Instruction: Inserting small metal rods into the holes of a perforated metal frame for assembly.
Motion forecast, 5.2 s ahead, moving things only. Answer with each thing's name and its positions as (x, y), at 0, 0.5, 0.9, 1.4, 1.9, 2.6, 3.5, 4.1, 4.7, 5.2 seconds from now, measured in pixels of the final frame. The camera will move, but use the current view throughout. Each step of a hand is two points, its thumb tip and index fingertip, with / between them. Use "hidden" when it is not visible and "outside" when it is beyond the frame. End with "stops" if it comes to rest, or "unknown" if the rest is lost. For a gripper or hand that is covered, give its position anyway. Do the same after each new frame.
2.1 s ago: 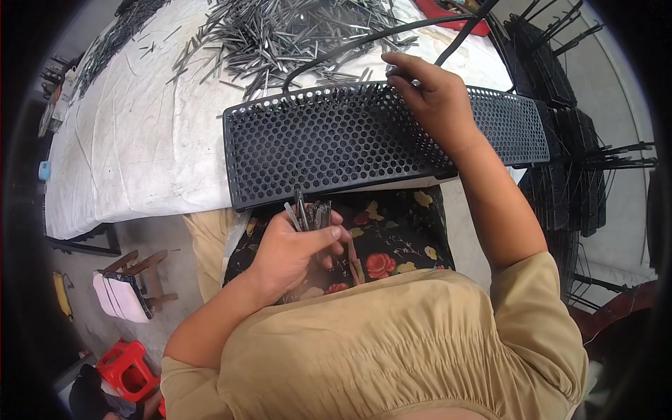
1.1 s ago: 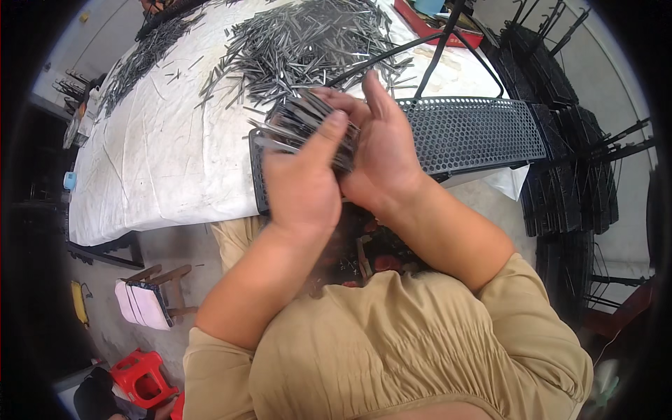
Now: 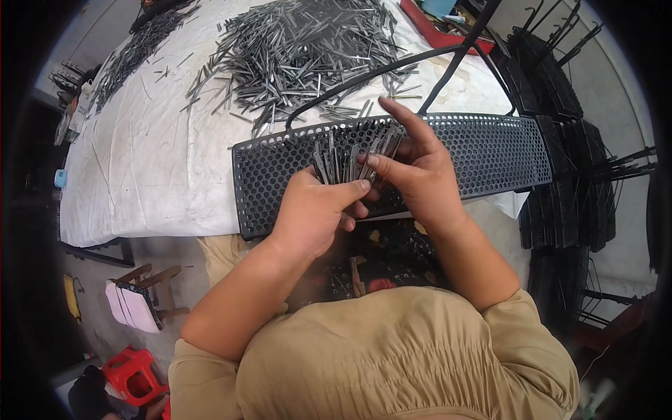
small bunch of thin metal rods: (386, 145) (384, 159) (415, 114) (410, 117) (406, 118) (406, 116) (411, 118) (419, 118) (423, 116) (435, 107)
right hand: (376, 158)/(371, 132) (377, 163)/(372, 142) (423, 111)/(427, 99) (418, 112)/(421, 100) (415, 117)/(415, 103) (416, 113)/(415, 102) (415, 112)/(415, 102) (423, 113)/(421, 99) (425, 111)/(424, 98) (433, 113)/(438, 97)

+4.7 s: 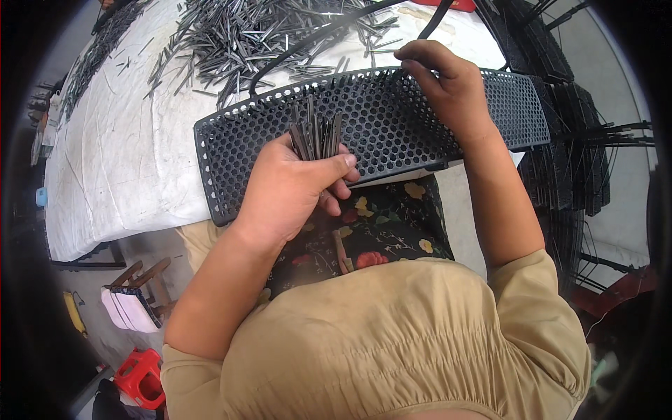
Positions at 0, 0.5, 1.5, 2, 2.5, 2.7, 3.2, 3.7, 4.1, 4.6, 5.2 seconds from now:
small bunch of thin metal rods: (405, 68) (417, 58) (416, 65) (416, 67) hidden hidden hidden hidden hidden hidden hidden
right hand: (407, 63)/(404, 49) (416, 65)/(421, 47) (422, 67)/(422, 56) (422, 71)/(420, 59) (412, 74)/(400, 56) (411, 74)/(398, 57) (447, 53)/(432, 44) (424, 58)/(414, 41) (423, 64)/(414, 47) (415, 68)/(422, 59) (339, 143)/(331, 128)

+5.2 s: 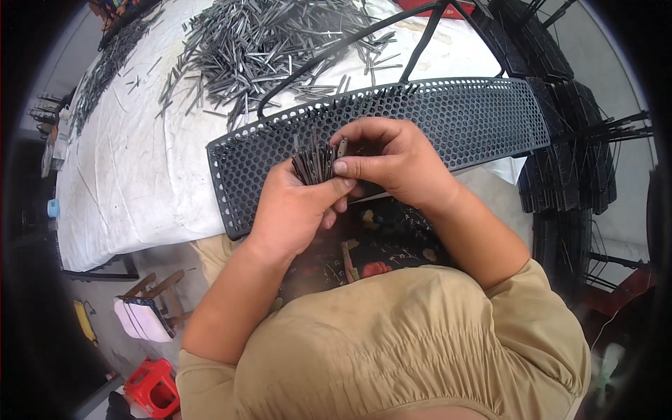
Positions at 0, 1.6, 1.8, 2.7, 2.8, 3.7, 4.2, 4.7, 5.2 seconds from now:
large bundle of thin metal rods: (315, 165) (305, 162) (305, 163) (309, 164) (309, 164) (312, 165) (304, 171) (298, 162) (303, 163)
small bunch of thin metal rods: (341, 151) (432, 84) (432, 83) (439, 77) (441, 75) hidden hidden hidden hidden
left hand: (349, 175)/(348, 173) (338, 171)/(339, 169) (340, 172)/(339, 169) (341, 173)/(340, 169) (341, 173)/(341, 169) (343, 174)/(343, 169) (340, 181)/(344, 171) (337, 171)/(343, 160) (339, 169)/(341, 158)
right hand: (341, 162)/(333, 148) (440, 82)/(443, 68) (440, 81)/(443, 67) (443, 75)/(441, 62) (445, 74)/(442, 60) (443, 85)/(435, 73) (333, 181)/(322, 157) (341, 155)/(333, 149) (342, 153)/(338, 138)

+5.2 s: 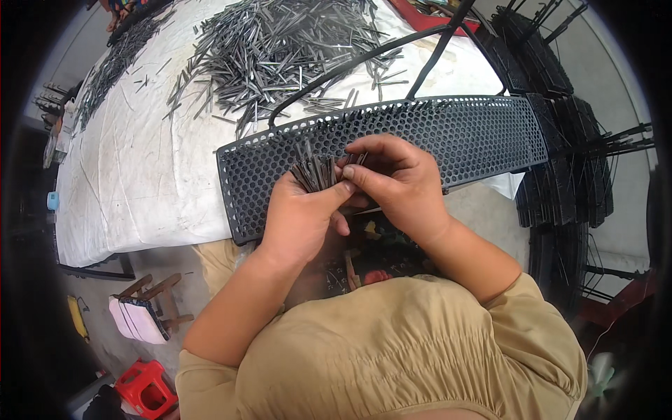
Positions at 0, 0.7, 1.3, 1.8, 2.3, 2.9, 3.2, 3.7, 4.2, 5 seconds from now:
large bundle of thin metal rods: (315, 173) (310, 173) (311, 174) (311, 174) (311, 174) (310, 174) (311, 169) (350, 151) (357, 162) (382, 156)
small bunch of thin metal rods: (356, 161) (465, 98) (464, 97) (468, 96) (469, 92) hidden hidden hidden hidden hidden
right hand: (354, 165)/(351, 150) (472, 98)/(474, 88) (471, 98)/(472, 86) (471, 96)/(472, 81) (472, 94)/(472, 82) (471, 95)/(470, 86) (472, 96)/(471, 87) (360, 219)/(377, 174) (388, 168)/(382, 149) (410, 151)/(403, 143)

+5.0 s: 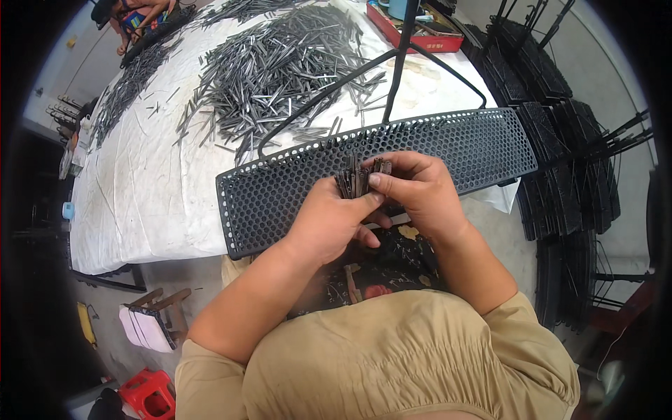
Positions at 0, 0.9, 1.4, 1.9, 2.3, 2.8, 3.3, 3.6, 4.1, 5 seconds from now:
large bundle of thin metal rods: (353, 181) (357, 181) (328, 175) stops
small bunch of thin metal rods: (381, 171) (391, 177) (467, 112) (463, 111) (463, 112) (461, 113) (456, 111) (461, 109) hidden hidden
left hand: (381, 190)/(384, 181) (378, 190)/(377, 189) (355, 180)/(356, 181) stops
right hand: (376, 175)/(371, 168) (392, 164)/(386, 149) (470, 111)/(471, 100) (464, 112)/(464, 100) (465, 113)/(466, 100) (462, 117)/(460, 101) (457, 114)/(453, 99) (463, 110)/(462, 94) (464, 110)/(463, 91) (469, 109)/(467, 92)

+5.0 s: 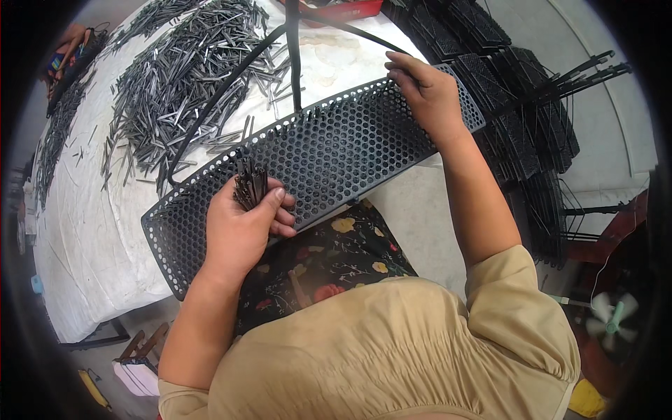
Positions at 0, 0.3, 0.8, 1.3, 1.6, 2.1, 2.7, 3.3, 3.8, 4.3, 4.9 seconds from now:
black perforated metal frame with hanger: (318, 160) (318, 160) (318, 160) (318, 160) (318, 160) (318, 160) (318, 160) (313, 169) (268, 196) (205, 228) (202, 232)
left hand: (278, 188)/(278, 185) (278, 189)/(279, 184) (280, 189)/(280, 185) (280, 189)/(279, 186) (279, 190)/(279, 186) (279, 189)/(278, 185) (279, 189)/(278, 185) (136, 246)/(146, 253) (132, 255)/(137, 255) (90, 287)/(93, 290) (78, 301)/(83, 307)
right hand: (396, 73)/(391, 54) (395, 72)/(389, 57) (405, 65)/(401, 60) (400, 68)/(398, 62) (399, 72)/(397, 62) (411, 80)/(413, 72) (423, 69)/(423, 63) (458, 75)/(468, 77) (453, 90)/(455, 90) (338, 138)/(331, 134) (321, 151)/(327, 124)

